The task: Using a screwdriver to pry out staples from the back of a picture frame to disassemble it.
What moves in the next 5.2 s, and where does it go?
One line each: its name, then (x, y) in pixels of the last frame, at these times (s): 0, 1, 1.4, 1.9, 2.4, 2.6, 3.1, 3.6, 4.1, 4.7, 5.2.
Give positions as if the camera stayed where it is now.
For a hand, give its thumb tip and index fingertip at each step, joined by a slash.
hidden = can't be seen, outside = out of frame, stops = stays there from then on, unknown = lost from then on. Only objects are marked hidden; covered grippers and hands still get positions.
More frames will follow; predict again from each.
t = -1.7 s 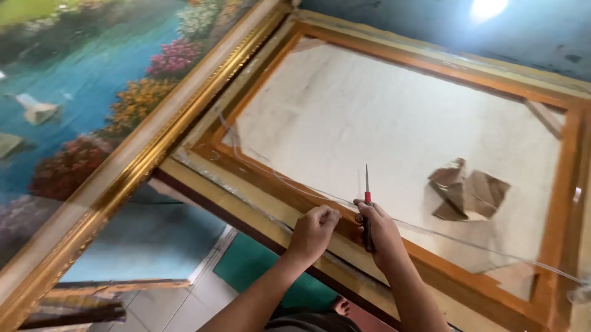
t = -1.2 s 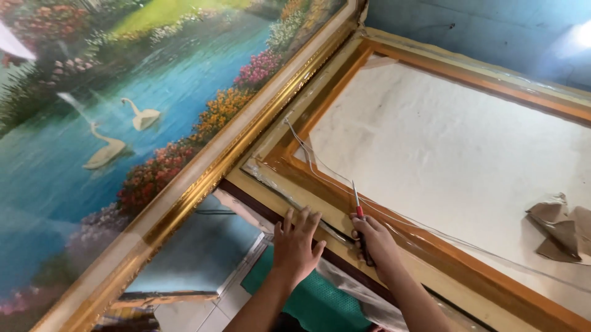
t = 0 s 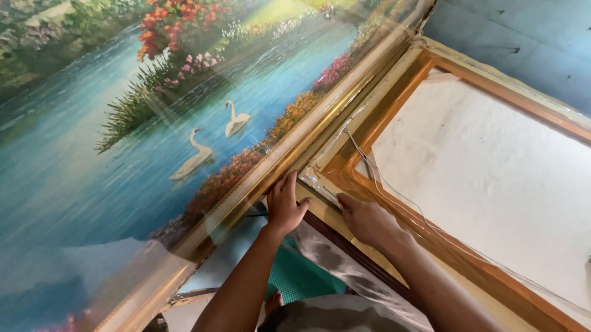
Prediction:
screwdriver with red and black handle: (336, 204) (337, 200) (328, 197) (331, 206) (334, 201) (348, 186) (353, 181) (352, 183) (323, 188) (319, 188) (311, 176)
left hand: (309, 200)/(296, 173) (308, 200)/(298, 172) (308, 201)/(297, 173) (309, 204)/(296, 171) (310, 204)/(302, 170) (310, 203)/(303, 170) (312, 172)/(311, 166) (308, 162)/(307, 164) (293, 195)/(294, 172) (301, 194)/(293, 174) (306, 189)/(298, 168)
right hand: (344, 212)/(339, 196) (348, 209)/(340, 195) (339, 219)/(334, 200) (334, 222)/(331, 203) (339, 203)/(337, 194) (348, 189)/(342, 189) (348, 195)/(352, 187) (346, 197)/(349, 189) (330, 207)/(325, 190) (332, 206)/(322, 189) (322, 197)/(320, 178)

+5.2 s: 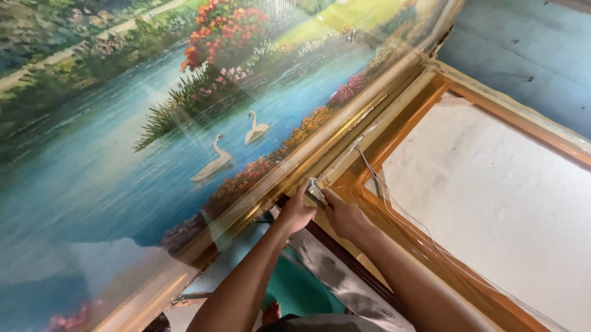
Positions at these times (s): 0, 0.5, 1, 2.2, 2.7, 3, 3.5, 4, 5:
screwdriver with red and black handle: (320, 191) (350, 198) (336, 183) (323, 174) (316, 178) (339, 169) (354, 174) stops
left hand: (315, 203)/(308, 182) (311, 187)/(312, 175) (300, 194)/(309, 196) (299, 214)/(309, 196) (299, 213)/(307, 195) (300, 207)/(309, 199) (312, 191)/(315, 195) (314, 192)/(318, 194) (313, 182)/(311, 181)
right hand: (330, 211)/(329, 193) (348, 212)/(349, 198) (331, 202)/(339, 198) (321, 195)/(327, 190) (318, 197)/(324, 195) (327, 185)/(331, 183) (339, 187)/(342, 189) stops

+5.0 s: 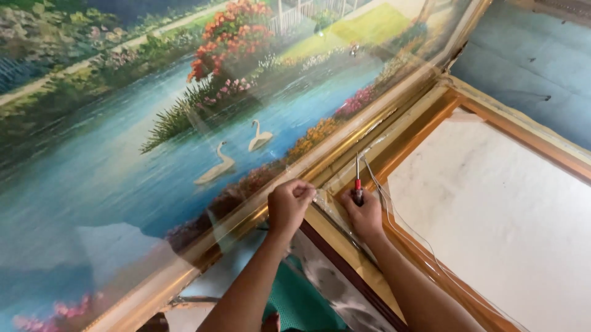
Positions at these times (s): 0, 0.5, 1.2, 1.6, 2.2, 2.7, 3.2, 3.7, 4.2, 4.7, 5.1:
screwdriver with red and black handle: (358, 184) (358, 185) (355, 186) (332, 187) (347, 205) outside outside outside outside outside outside
left hand: (314, 192)/(312, 191) (323, 205)/(320, 202) (320, 194)/(319, 195) (299, 208)/(298, 208) (293, 235)/(299, 235) outside outside outside outside outside outside
right hand: (343, 197)/(347, 198) (341, 199)/(345, 200) (339, 201)/(343, 202) (324, 204)/(332, 204) (335, 215)/(334, 230) outside outside outside outside outside outside

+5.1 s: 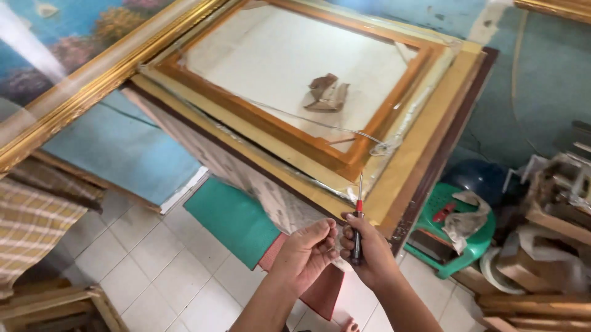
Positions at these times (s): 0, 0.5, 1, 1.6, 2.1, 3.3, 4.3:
screwdriver with red and black handle: (358, 213) (189, 177) (122, 129) (149, 74) (127, 55) (107, 53) (103, 54)
left hand: (325, 225)/(331, 224) (149, 194)/(160, 194) (93, 144)/(102, 144) (101, 90)/(106, 99) (116, 89)/(121, 85) (115, 58)/(122, 69) (112, 55)/(121, 69)
right hand: (354, 218)/(344, 214) (174, 196)/(172, 181) (116, 129)/(114, 137) (142, 80)/(144, 85) (123, 63)/(131, 65) (108, 57)/(113, 58) (103, 64)/(113, 60)

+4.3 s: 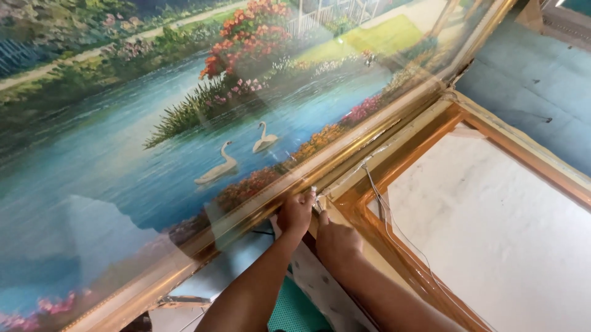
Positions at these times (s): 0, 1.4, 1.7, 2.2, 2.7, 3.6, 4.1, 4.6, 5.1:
screwdriver with red and black handle: (320, 210) (366, 215) (366, 216) (366, 219) (354, 221) outside outside outside outside
left hand: (312, 194)/(306, 201) (316, 197)/(311, 203) (321, 209)/(318, 200) (321, 205)/(322, 203) (325, 235)/(329, 233) (414, 328)/outside outside outside outside
right hand: (326, 234)/(326, 216) (368, 221)/(358, 224) (361, 223)/(357, 228) (360, 225)/(356, 230) (342, 234)/(339, 228) outside outside outside outside

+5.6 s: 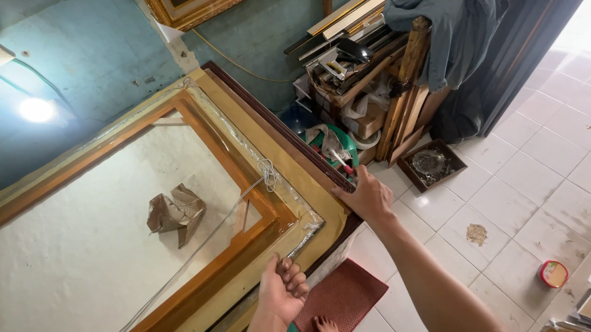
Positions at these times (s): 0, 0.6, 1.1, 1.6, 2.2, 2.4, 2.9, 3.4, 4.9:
screwdriver with red and black handle: (348, 170) (353, 174) (345, 182) (187, 305) outside outside outside outside hidden
left hand: (274, 254)/(281, 268) (261, 281)/(263, 292) (258, 281)/(264, 287) outside outside outside outside outside outside
right hand: (333, 189)/(357, 173) (340, 199)/(360, 174) (326, 197)/(330, 198) (181, 330)/outside outside outside outside outside outside

